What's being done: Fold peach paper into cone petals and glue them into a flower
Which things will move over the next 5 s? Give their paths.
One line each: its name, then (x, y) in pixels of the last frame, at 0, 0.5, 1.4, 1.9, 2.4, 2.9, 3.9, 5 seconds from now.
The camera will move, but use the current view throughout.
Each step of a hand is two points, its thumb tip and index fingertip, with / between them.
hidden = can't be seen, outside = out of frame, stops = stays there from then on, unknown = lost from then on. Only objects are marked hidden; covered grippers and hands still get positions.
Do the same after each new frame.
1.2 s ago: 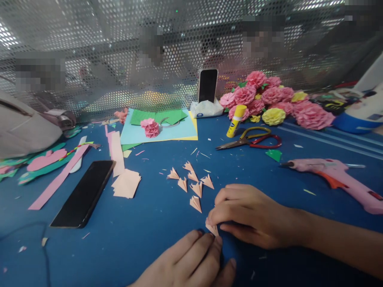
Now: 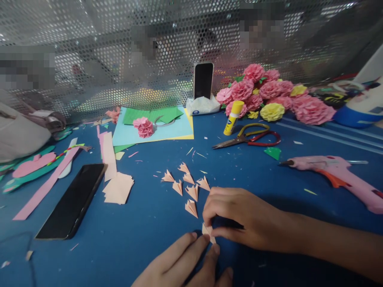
yellow glue stick: (233, 119) (233, 119) (233, 119) (233, 119) (233, 119) (233, 119) (229, 139) (215, 211)
yellow glue stick cap: (238, 106) (238, 106) (238, 106) (238, 106) (238, 106) (238, 106) (220, 140) (217, 157)
peach paper cone petal: (208, 233) (208, 233) (207, 235) (206, 234) (208, 238) (207, 237) (206, 242) (207, 239)
left hand: (219, 271)/(232, 266) (219, 272)/(233, 266) outside/(232, 274) (221, 284)/(232, 271) outside/(231, 272) outside/(232, 276) outside/(232, 281) outside/(231, 279)
right hand: (210, 234)/(208, 230) (212, 230)/(209, 230) (218, 234)/(210, 239) (216, 234)/(210, 237) (213, 236)/(208, 237) (229, 146)/(231, 142) (220, 147)/(220, 139) (211, 218)/(212, 212)

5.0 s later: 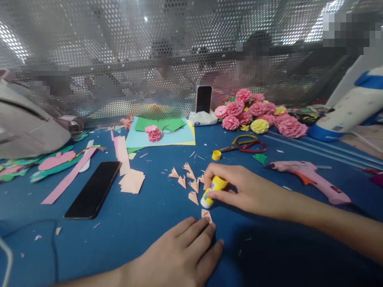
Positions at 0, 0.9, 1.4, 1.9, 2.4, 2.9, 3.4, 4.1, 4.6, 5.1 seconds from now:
yellow glue stick: (213, 192) (211, 206) (214, 202) (212, 204) (209, 206) (211, 206) (222, 188) (236, 174) (232, 168) (232, 164)
left hand: (214, 267)/(224, 242) (212, 263)/(221, 242) (213, 267)/(223, 243) (213, 266)/(221, 242) (212, 267)/(222, 243) (211, 268)/(222, 243) (213, 269)/(224, 242) (195, 214)/(206, 211) (199, 201)/(195, 204) (196, 194)/(194, 191)
right hand: (210, 193)/(211, 190) (207, 214)/(207, 216) (209, 210)/(210, 211) (207, 211)/(207, 211) (206, 213)/(206, 215) (207, 214)/(206, 214) (219, 189)/(215, 189) (240, 176)/(229, 171) (229, 176)/(226, 164) (198, 198)/(198, 190)

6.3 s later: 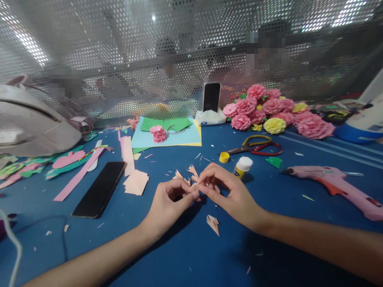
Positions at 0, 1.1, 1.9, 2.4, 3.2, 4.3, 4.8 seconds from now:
peach paper cone petal: (195, 187) (195, 191) (196, 186) (195, 188) (197, 189) (196, 195) (195, 197)
left hand: (200, 192)/(197, 200) (200, 195)/(196, 201) (195, 186)/(195, 195) (193, 188)/(194, 197) (195, 189)/(195, 201) (194, 194)/(194, 205) (194, 198)/(196, 209)
right hand: (201, 186)/(200, 186) (197, 190)/(202, 192) (198, 189)/(200, 186) (194, 194)/(200, 190) (195, 191)/(201, 192) (195, 198)/(201, 196) (196, 200)/(205, 199)

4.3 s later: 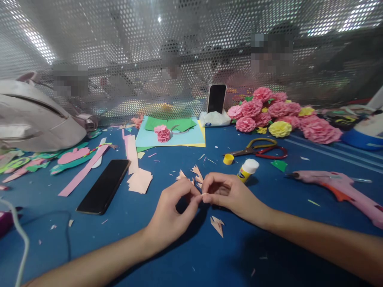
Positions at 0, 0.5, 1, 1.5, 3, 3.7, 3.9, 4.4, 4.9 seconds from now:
peach paper cone petal: (217, 226) (217, 226) (217, 226) (217, 226) (205, 190) (205, 202) (203, 209) stops
peach paper cone petal: (202, 195) (202, 197) (200, 195) (202, 208) (197, 194) (195, 201) (197, 206) stops
left hand: (200, 194)/(199, 206) (200, 198)/(202, 210) (197, 186)/(195, 202) (204, 192)/(203, 207) (199, 198)/(196, 191) (197, 201)/(194, 182) (197, 206)/(196, 192) (198, 209)/(197, 198) (198, 206)/(195, 192)
right hand: (201, 199)/(207, 197) (202, 201)/(210, 200) (206, 196)/(199, 188) (201, 205)/(203, 207) (207, 186)/(208, 189) (207, 196)/(207, 199) (204, 203)/(204, 203) (203, 206)/(205, 205) (204, 203)/(207, 204)

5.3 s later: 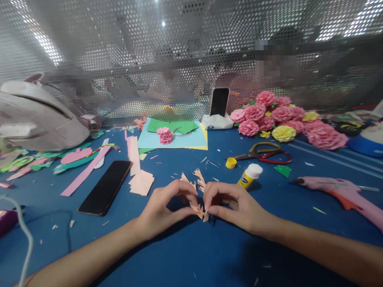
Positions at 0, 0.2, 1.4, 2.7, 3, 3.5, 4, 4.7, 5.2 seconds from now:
peach paper cone petal: (206, 215) (205, 215) (203, 210) (206, 214) (206, 219) (208, 234) (206, 235) (209, 223) (210, 228)
peach paper cone petal: (200, 213) (201, 214) (197, 210) (200, 213) (202, 218) (204, 234) (204, 236) (207, 223) (207, 229)
left hand: (200, 212)/(197, 196) (200, 214)/(198, 199) (202, 214)/(196, 205) (203, 222)/(201, 209) (204, 219)/(202, 217) (206, 232)/(206, 231) (206, 231)/(206, 228) (204, 218)/(208, 222) (202, 227)/(213, 229)
right hand: (207, 208)/(209, 210) (206, 207)/(207, 209) (202, 208)/(207, 208) (207, 212)/(209, 208) (207, 218)/(209, 214) (209, 234)/(210, 230) (208, 235)/(210, 230) (206, 221)/(209, 215) (209, 229)/(213, 224)

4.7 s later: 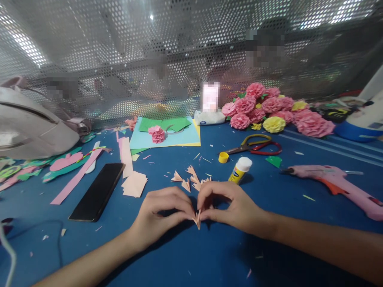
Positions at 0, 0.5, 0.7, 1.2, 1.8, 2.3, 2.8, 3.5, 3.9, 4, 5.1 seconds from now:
peach paper cone petal: (199, 220) (200, 226) (200, 227) (200, 234) (204, 235) (205, 236) (204, 236) (205, 238) (205, 239) (205, 239) (199, 204)
peach paper cone petal: (197, 221) (197, 227) (197, 227) (197, 235) (201, 235) (202, 236) (202, 236) (203, 239) (202, 239) (202, 239) (196, 205)
left hand: (194, 216)/(199, 219) (193, 225)/(203, 226) (193, 225)/(204, 228) (198, 239)/(197, 227) (198, 227)/(199, 228) (199, 226)/(200, 228) (199, 227)/(199, 227) (202, 228)/(200, 230) (200, 228)/(199, 229) (201, 228)/(200, 228) (192, 206)/(189, 210)
right hand: (196, 218)/(200, 212) (199, 227)/(203, 221) (200, 228)/(203, 223) (200, 238)/(202, 228) (196, 229)/(197, 217) (197, 229)/(196, 222) (197, 232)/(198, 223) (197, 233)/(198, 224) (198, 235)/(198, 224) (197, 235)/(197, 225) (198, 220)/(199, 202)

